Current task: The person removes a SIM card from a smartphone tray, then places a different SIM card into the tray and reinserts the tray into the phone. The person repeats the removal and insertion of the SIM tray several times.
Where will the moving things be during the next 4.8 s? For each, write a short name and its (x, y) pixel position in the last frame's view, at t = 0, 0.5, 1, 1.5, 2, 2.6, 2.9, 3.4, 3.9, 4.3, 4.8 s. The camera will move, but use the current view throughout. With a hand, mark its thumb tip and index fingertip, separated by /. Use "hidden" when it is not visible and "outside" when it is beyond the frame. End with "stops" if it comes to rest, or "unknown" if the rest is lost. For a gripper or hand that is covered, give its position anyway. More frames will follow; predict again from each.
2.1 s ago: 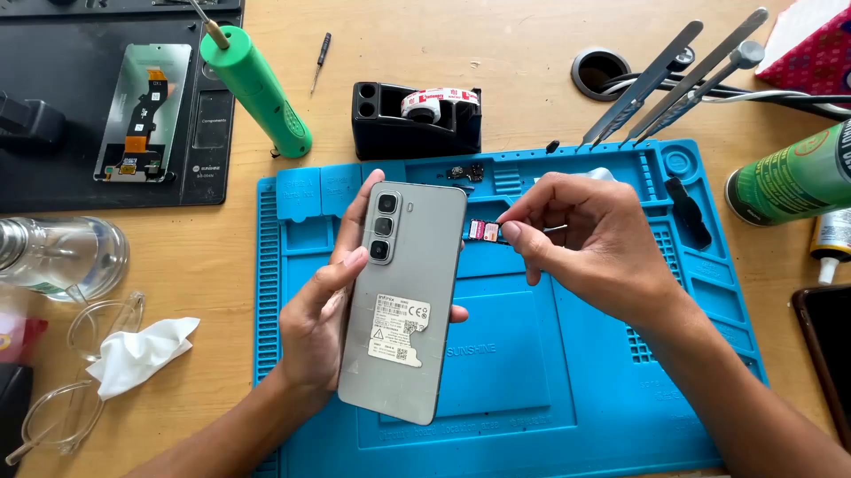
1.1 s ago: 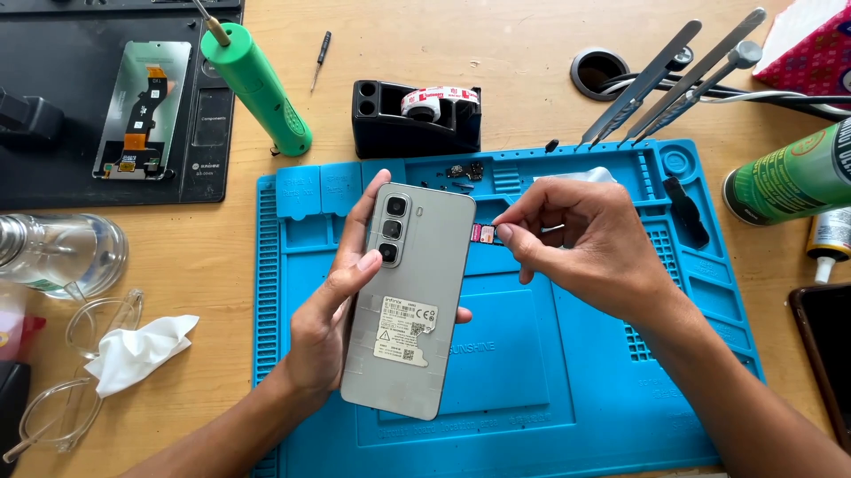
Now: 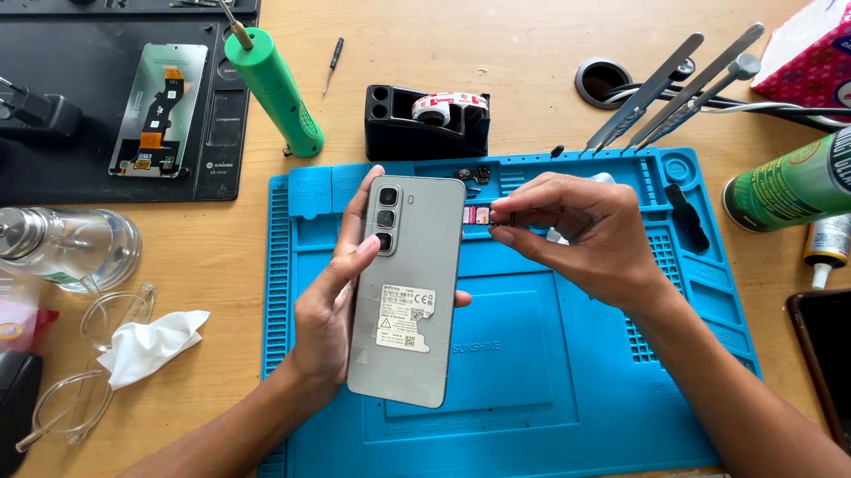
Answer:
silver smartphone: (407, 289) (354, 295) (361, 252) (368, 254) (371, 254) (363, 244) (366, 249) (371, 251) stops
black SIM tray: (487, 215) (510, 235) (476, 323) (470, 326) (472, 319) (472, 316) (470, 315) (467, 318) stops
magenta and white SIM card: (469, 215) (488, 234) (450, 326) (444, 329) (448, 322) (448, 319) (445, 318) (444, 321) hidden hidden hidden
white and orange SIM card: (483, 215) (504, 234) (468, 322) (461, 326) (465, 320) (465, 315) (462, 314) (459, 319) (449, 321) stops
left hand: (372, 237)/(375, 166) (384, 291)/(348, 272) (390, 308)/(414, 297) (395, 309)/(426, 305) (395, 310)/(429, 301) (398, 308)/(419, 291) (399, 308)/(424, 293) (413, 325)/(428, 298) (414, 319)/(436, 295) stops
right hand: (501, 241)/(496, 203) (520, 258)/(524, 221) (485, 344)/(490, 313) (480, 348)/(480, 315) (481, 341)/(481, 307) (480, 336)/(481, 306) (478, 336)/(479, 303) (476, 336)/(474, 307) (461, 353)/(457, 319) (491, 311)/(466, 306) (492, 307)/(466, 304)

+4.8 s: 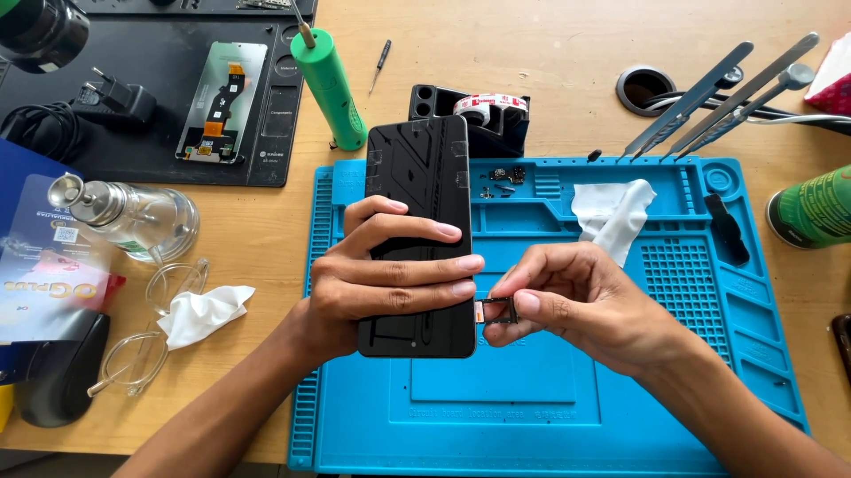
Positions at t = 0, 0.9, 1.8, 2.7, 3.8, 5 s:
silver smartphone: (418, 239) (414, 232) (420, 233) (421, 330) (429, 341) (432, 340)
black SIM tray: (493, 311) (494, 306) (506, 300) (535, 269) (514, 267) (510, 267)
magenta and white SIM card: hidden hidden (487, 303) (513, 270) (493, 266) (491, 266)
white and orange SIM card: (479, 312) (479, 307) (500, 302) (530, 269) (508, 267) (503, 267)
left hand: (449, 309)/(472, 287) (431, 299)/(471, 280) (436, 294)/(475, 282) (448, 263)/(461, 242) (459, 272)/(477, 235) (463, 271)/(478, 238)
right hand: (523, 300)/(497, 296) (523, 291)/(511, 298) (528, 284)/(530, 292) (559, 254)/(568, 267) (536, 253)/(543, 264) (528, 256)/(531, 261)

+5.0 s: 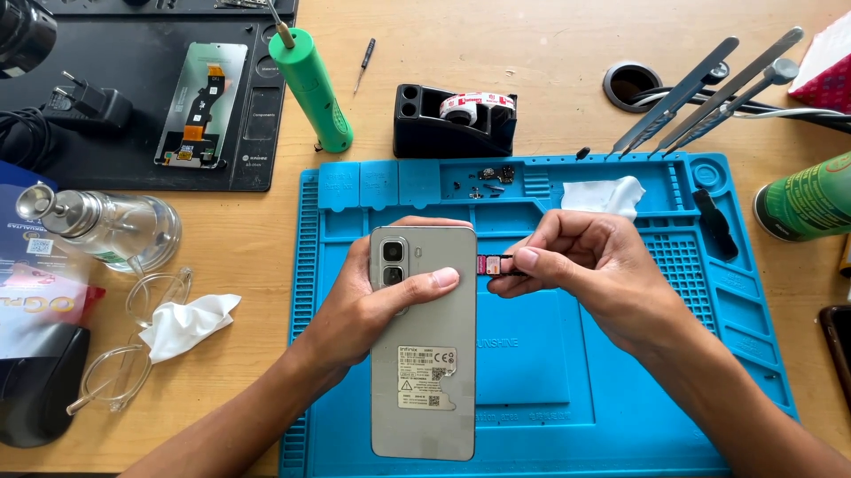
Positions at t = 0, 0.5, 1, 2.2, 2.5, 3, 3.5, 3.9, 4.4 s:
silver smartphone: (423, 343) (426, 341) (422, 334) (419, 342) (418, 343) (413, 333) (420, 291) (416, 305) (423, 314)
black SIM tray: (500, 266) (501, 265) (493, 255) (493, 260) (494, 260) (506, 257) (524, 313) (508, 346) (505, 360)
magenta and white SIM card: (481, 266) (483, 265) (474, 255) (476, 259) (477, 260) (486, 257) (499, 313) (481, 347) (480, 363)
white and orange SIM card: (493, 266) (495, 265) (485, 255) (487, 259) (489, 260) (501, 256) (517, 312) (501, 347) (498, 361)
left hand: (452, 272)/(467, 237) (452, 275)/(470, 237) (444, 265)/(458, 226) (443, 269)/(460, 229) (443, 269)/(459, 228) (432, 262)/(449, 217) (391, 329)/(393, 321) (360, 341)/(386, 361) (356, 352)/(380, 377)
right hand: (518, 254)/(521, 260) (517, 254)/(521, 262) (518, 253)/(507, 216) (500, 281)/(497, 262) (500, 282)/(498, 266) (509, 280)/(514, 259) (521, 332)/(531, 315) (500, 371)/(507, 348) (519, 398)/(503, 367)

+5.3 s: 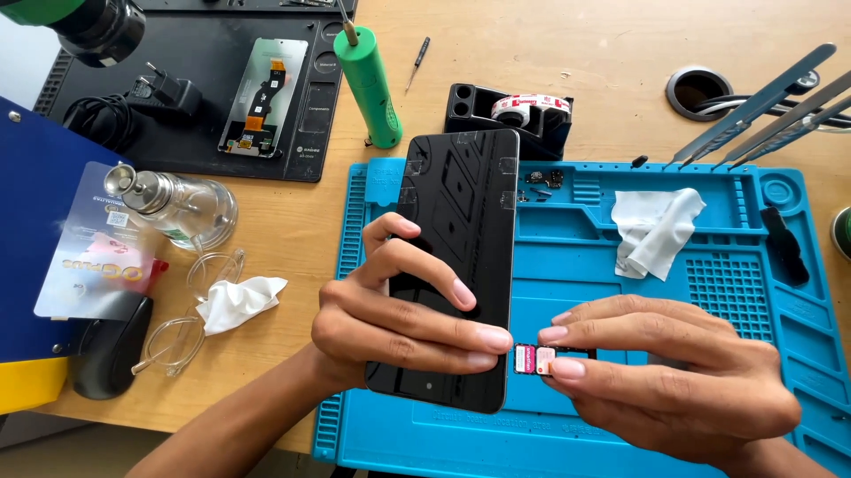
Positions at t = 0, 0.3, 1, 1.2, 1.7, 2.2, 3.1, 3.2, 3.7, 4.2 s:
black SIM tray: (553, 360) (552, 360) (548, 356) (546, 355) (544, 344) (545, 358) stops
white and orange SIM card: (545, 360) (543, 360) (538, 357) (537, 356) (531, 357) stops
left hand: (463, 339)/(491, 361) (467, 343)/(494, 365) (461, 338)/(503, 359) (467, 342)/(509, 358) (471, 339)/(518, 348) (482, 343)/(509, 364) (475, 351)/(509, 364) (473, 353)/(511, 363) (479, 343)/(510, 358) (482, 342)/(508, 356)
right hand: (546, 387)/(557, 369) (544, 382)/(555, 367) (540, 372)/(548, 360) (535, 368)/(546, 364) (538, 367)/(536, 357) (589, 354)/(567, 321) (568, 353)/(561, 348) (570, 353)/(561, 351) (536, 388)/(534, 328) (531, 383)/(533, 330)

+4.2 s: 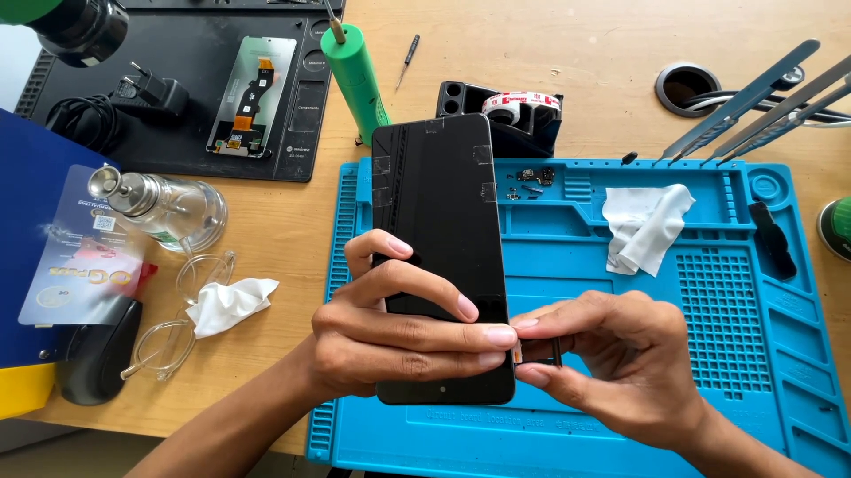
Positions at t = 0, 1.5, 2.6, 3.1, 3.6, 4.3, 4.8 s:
silver smartphone: (440, 260) (463, 336) (465, 333) (464, 334) (462, 332) (464, 336) (463, 343)
black SIM tray: (535, 352) (518, 279) (512, 275) (512, 277) (515, 277) (519, 280) (520, 282)
left hand: (471, 341)/(498, 354) (498, 283)/(459, 227) (496, 279)/(470, 251) (498, 279)/(470, 253) (496, 281)/(468, 252) (505, 288)/(476, 263) (508, 295)/(478, 268)
right hand: (522, 380)/(524, 327) (535, 276)/(528, 274) (524, 278)/(522, 266) (524, 280)/(521, 267) (531, 283)/(525, 268) (527, 294)/(525, 277) (529, 300)/(527, 286)

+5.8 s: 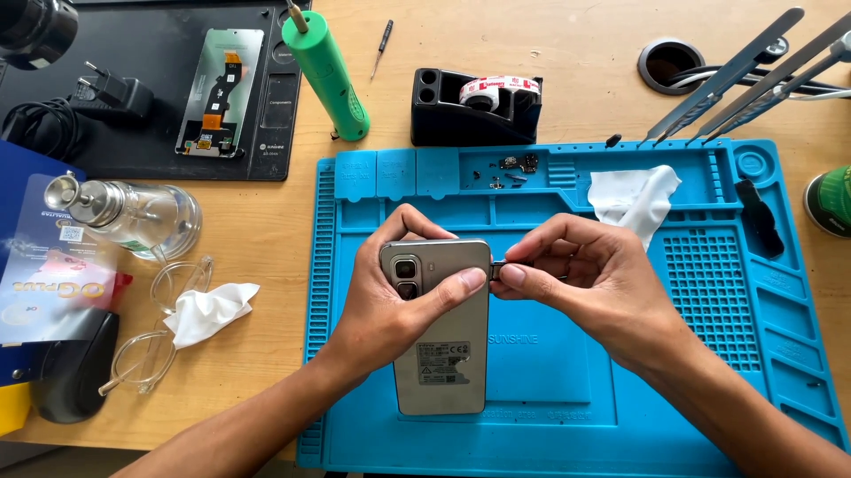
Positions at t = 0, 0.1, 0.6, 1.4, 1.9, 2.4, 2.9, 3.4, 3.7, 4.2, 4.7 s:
silver smartphone: (437, 329) (438, 329) (440, 334) (395, 357) (368, 360) (366, 365) (338, 257) (347, 261) (350, 279) (365, 289) (434, 327)
black SIM tray: (499, 270) (512, 269) (523, 274) (545, 285) (546, 278) (529, 282) (527, 250) (520, 247) (521, 251) (531, 242) (518, 271)
left hand: (476, 277)/(448, 250) (478, 278)/(449, 251) (483, 283)/(454, 256) (370, 321)/(373, 266) (350, 364)/(357, 290) (352, 375)/(345, 299) (278, 215)/(256, 217) (308, 213)/(282, 215) (314, 256)/(284, 240) (348, 262)/(315, 247) (442, 256)/(416, 254)
right hand: (508, 278)/(511, 261) (505, 284)/(509, 260) (501, 289)/(519, 257) (526, 292)/(532, 276) (527, 285)/(526, 267) (517, 295)/(529, 275) (523, 262)/(517, 243) (518, 254)/(506, 236) (523, 268)/(508, 257) (528, 256)/(529, 239) (528, 285)/(542, 260)

